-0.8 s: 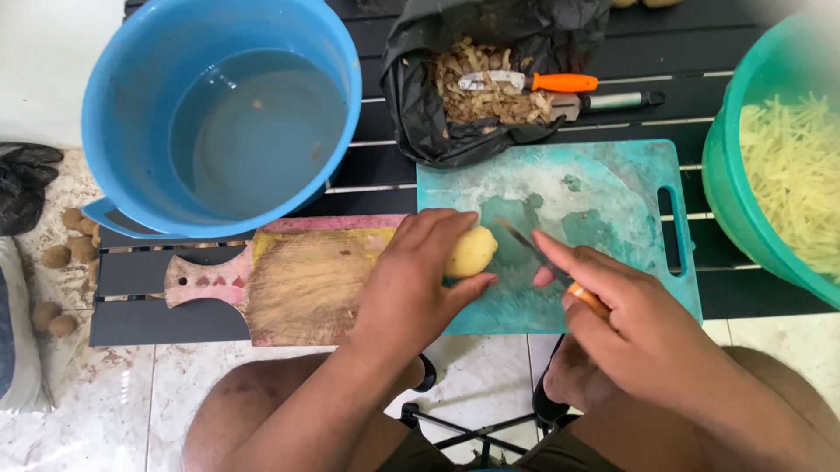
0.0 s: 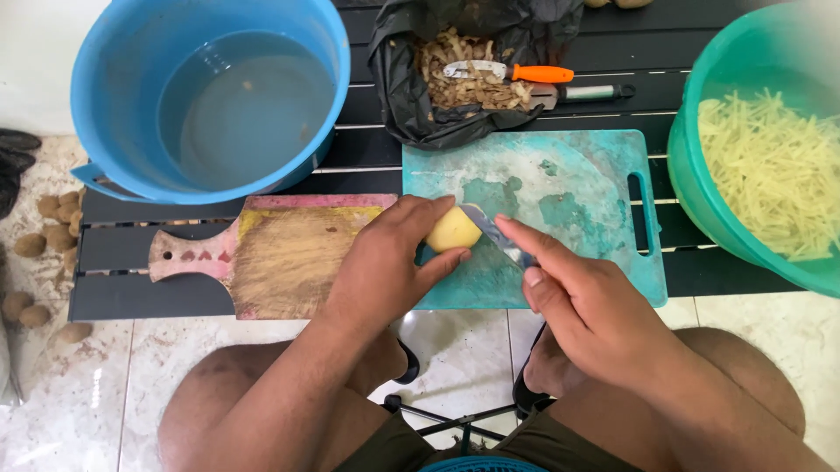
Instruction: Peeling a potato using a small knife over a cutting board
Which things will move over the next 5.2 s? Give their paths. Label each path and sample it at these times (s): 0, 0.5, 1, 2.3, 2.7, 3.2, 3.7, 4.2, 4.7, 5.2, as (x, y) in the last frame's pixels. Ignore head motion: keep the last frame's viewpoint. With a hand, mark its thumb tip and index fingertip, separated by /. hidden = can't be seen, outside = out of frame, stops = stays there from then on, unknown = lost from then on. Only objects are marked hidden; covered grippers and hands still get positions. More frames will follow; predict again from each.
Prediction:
small knife with orange handle: (521, 256) (519, 270) stops
right hand: (530, 279)/(500, 218) (534, 284)/(497, 234) stops

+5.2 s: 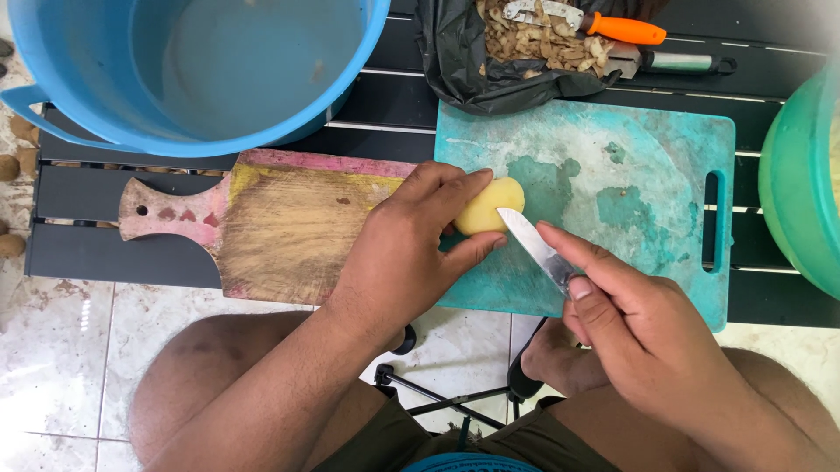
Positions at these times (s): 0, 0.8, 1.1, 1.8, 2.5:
peeled yellow potato: (490, 207) (488, 208) (490, 210) (492, 217) (503, 218)
small knife with orange handle: (560, 271) (561, 263) (571, 252) (570, 235) (584, 227)
left hand: (501, 241)/(489, 172) (498, 240)/(488, 173) (496, 233)/(491, 178) (501, 244)/(490, 184) (495, 248)/(501, 197)
right hand: (578, 287)/(540, 227) (579, 279)/(543, 219) (571, 272)/(552, 232) (567, 250)/(557, 199) (582, 263)/(579, 183)

